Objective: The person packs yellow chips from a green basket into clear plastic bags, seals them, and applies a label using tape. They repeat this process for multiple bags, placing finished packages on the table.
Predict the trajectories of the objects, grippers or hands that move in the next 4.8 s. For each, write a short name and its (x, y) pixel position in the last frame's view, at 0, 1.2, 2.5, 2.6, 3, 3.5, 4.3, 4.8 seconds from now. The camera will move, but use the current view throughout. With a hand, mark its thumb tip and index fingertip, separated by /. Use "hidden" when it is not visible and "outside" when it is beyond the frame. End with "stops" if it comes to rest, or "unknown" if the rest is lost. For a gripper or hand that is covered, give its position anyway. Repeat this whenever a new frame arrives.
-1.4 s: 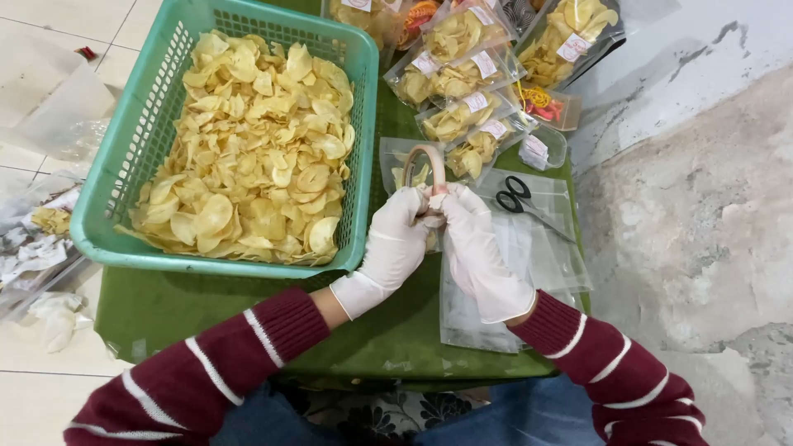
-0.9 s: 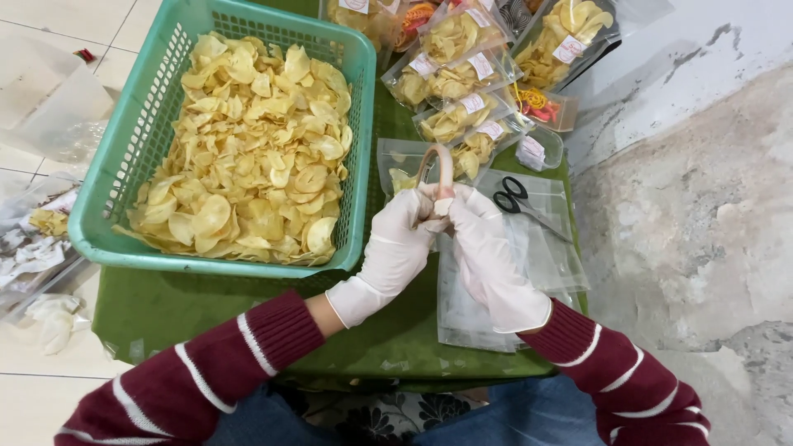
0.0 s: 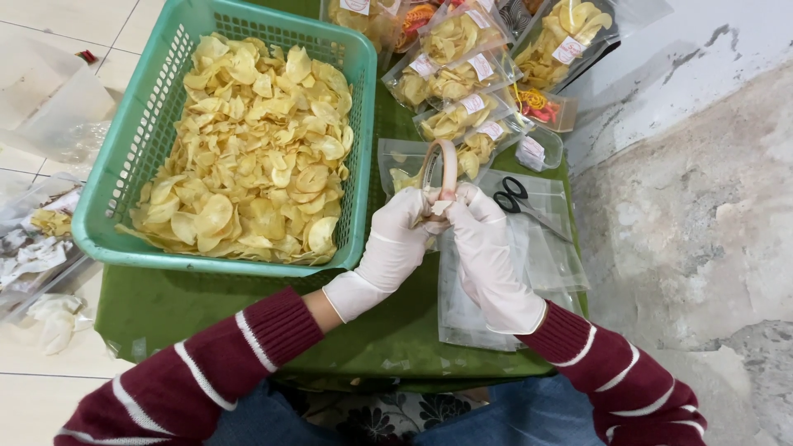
left hand: (454, 218)/(438, 222) (441, 210)/(432, 217) (454, 219)/(436, 227) (452, 220)/(433, 226) (452, 219)/(431, 226) (450, 220)/(441, 234) (449, 217)/(433, 221) (472, 216)/(448, 221)
right hand: (438, 200)/(435, 195) (431, 206)/(435, 154) (440, 199)/(435, 177) (443, 199)/(438, 180) (436, 200)/(434, 179) (439, 199)/(437, 182) (444, 200)/(439, 176) (448, 202)/(442, 186)

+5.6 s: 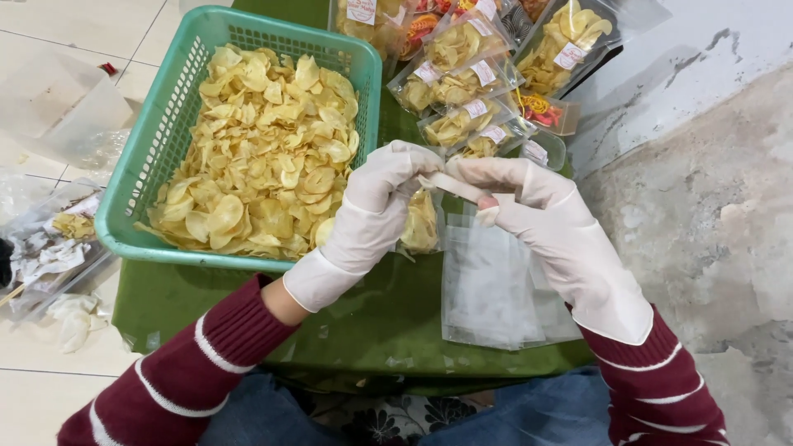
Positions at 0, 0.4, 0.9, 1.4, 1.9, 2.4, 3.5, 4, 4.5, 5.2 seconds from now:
roll of clear tape: (454, 190) (456, 195) (452, 198) (452, 196) (450, 201) (449, 204) (458, 202) (438, 173) stops
left hand: (412, 167)/(439, 174) (419, 179)/(448, 181) (422, 187)/(444, 184) (438, 176)/(443, 176) (446, 189)/(449, 189) (440, 195)/(445, 199) (434, 191)/(447, 183) (410, 156)/(420, 152) (410, 157)/(420, 157) (409, 159)/(420, 159)
right hand: (477, 211)/(469, 166) (470, 205)/(465, 195) (463, 206)/(464, 196) (452, 201)/(450, 199) (453, 210)/(454, 202) (453, 205)/(460, 212) (490, 225)/(466, 183) (559, 143)/(553, 139) (527, 151)/(533, 146) (554, 137)/(556, 138)

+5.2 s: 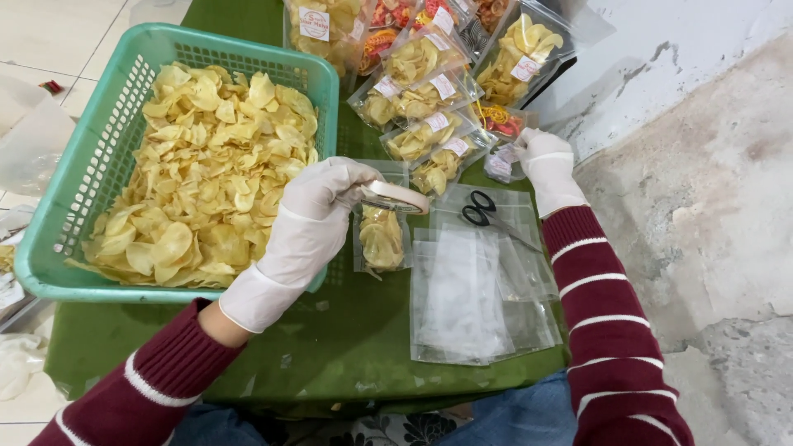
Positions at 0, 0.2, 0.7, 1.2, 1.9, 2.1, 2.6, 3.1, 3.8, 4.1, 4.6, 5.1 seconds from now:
roll of clear tape: (393, 197) (394, 198) (379, 187) (378, 191) (378, 194) (377, 194) (377, 193) (378, 193) (379, 196) (378, 195) (390, 196) (400, 214)
white paper label with red print: hidden hidden hidden (346, 217) (363, 216) (364, 215) (364, 215) (364, 215) (379, 212) (380, 209) (374, 205) (374, 205)
white paper label with red print: hidden hidden hidden hidden hidden hidden (502, 143) (484, 169) stops
left hand: (366, 182)/(377, 181) (368, 182)/(377, 180) (352, 170)/(362, 168) (354, 174)/(362, 169) (357, 177)/(364, 168) (355, 176)/(363, 169) (350, 177)/(359, 173) (352, 174)/(362, 170) (357, 178)/(364, 173) (355, 178)/(363, 172) (353, 190)/(372, 183) (375, 204)/(391, 205)
right hand: (517, 148)/(520, 149) (534, 142)/(529, 148) (426, 181)/(420, 176) (375, 193)/(371, 191) (386, 190)/(389, 182) (413, 177)/(414, 170) (521, 138)/(518, 133) (410, 186)/(416, 158) (381, 208)/(401, 198) (388, 206)/(400, 189) (427, 203)/(410, 165) (417, 220)/(421, 223)

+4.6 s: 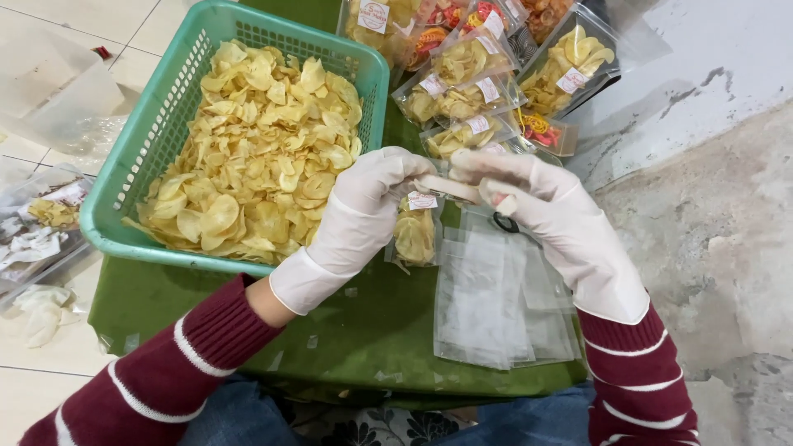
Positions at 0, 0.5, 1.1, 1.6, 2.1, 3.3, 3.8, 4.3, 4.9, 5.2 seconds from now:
roll of clear tape: (446, 188) (453, 208) (446, 213) (440, 218) (432, 166) (431, 182) (426, 185) (423, 186) (419, 180) (413, 176)
left hand: (406, 179)/(429, 174) (428, 195)/(446, 197) (430, 196)/(436, 201) (430, 199)/(433, 211) (433, 195)/(440, 184) (430, 204)/(432, 225) (432, 212)/(437, 219) (428, 214)/(433, 222) (422, 217)/(431, 220) (414, 212)/(424, 212)
right hand: (488, 198)/(471, 160) (471, 215)/(473, 219) (458, 221)/(457, 214) (441, 228)/(453, 231) (492, 206)/(544, 104) (482, 199)/(477, 213) (476, 201)/(471, 195) (467, 208)/(467, 211) (467, 212)/(468, 218) (472, 223)/(467, 224)

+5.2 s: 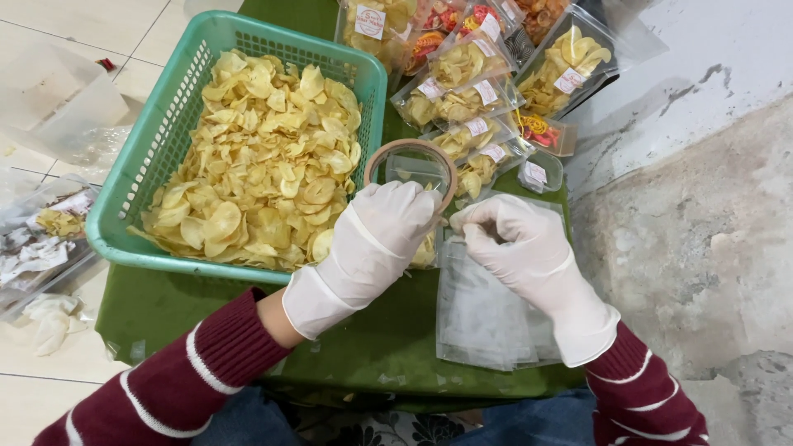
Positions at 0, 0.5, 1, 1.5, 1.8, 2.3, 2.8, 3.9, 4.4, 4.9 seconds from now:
roll of clear tape: (410, 178) (448, 232) (434, 213) (412, 213) (427, 193) (456, 192) (481, 189) (481, 187) (511, 217) (484, 244)
left hand: (412, 214)/(422, 213) (454, 241)/(472, 223) (437, 193)/(449, 177) (410, 170)/(413, 155) (396, 150)/(386, 162) (407, 160)/(393, 170) (363, 126)/(417, 169) (430, 178)/(432, 196) (422, 181)/(432, 198) (400, 228)/(389, 229)
right hand: (468, 223)/(463, 224) (472, 235)/(471, 234) (447, 258)/(442, 216) (430, 247)/(425, 226) (454, 223)/(439, 211) (479, 200)/(473, 199) (513, 187)/(506, 191) (521, 186)/(503, 185) (504, 196)/(491, 172) (466, 231)/(454, 196)

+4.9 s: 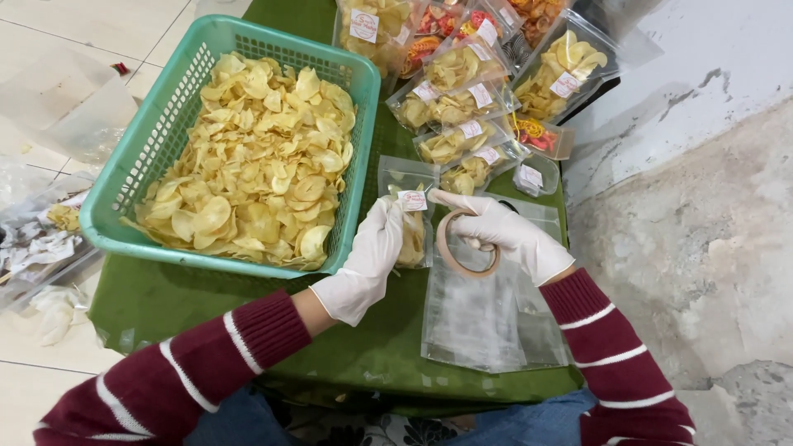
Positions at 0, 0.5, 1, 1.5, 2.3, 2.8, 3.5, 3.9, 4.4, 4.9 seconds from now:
roll of clear tape: (468, 243) (463, 245) (468, 236) (469, 200) (451, 241) (449, 243) (454, 242) stops
left hand: (387, 226)/(375, 227) (414, 217)/(403, 220) (395, 202)/(401, 215) (379, 192)/(390, 197) (369, 227)/(380, 212) (374, 227)/(383, 213) (372, 225)/(381, 213) (371, 224)/(379, 213) (370, 221)/(377, 212) (363, 219)/(370, 210)
right hand: (450, 230)/(440, 195) (441, 233)/(433, 204) (450, 218)/(441, 191) (463, 181)/(461, 160) (433, 217)/(423, 214) (430, 220)/(428, 221) (437, 220)/(434, 216) (438, 221)/(433, 214) (434, 222)/(430, 218) (439, 220)/(436, 215)

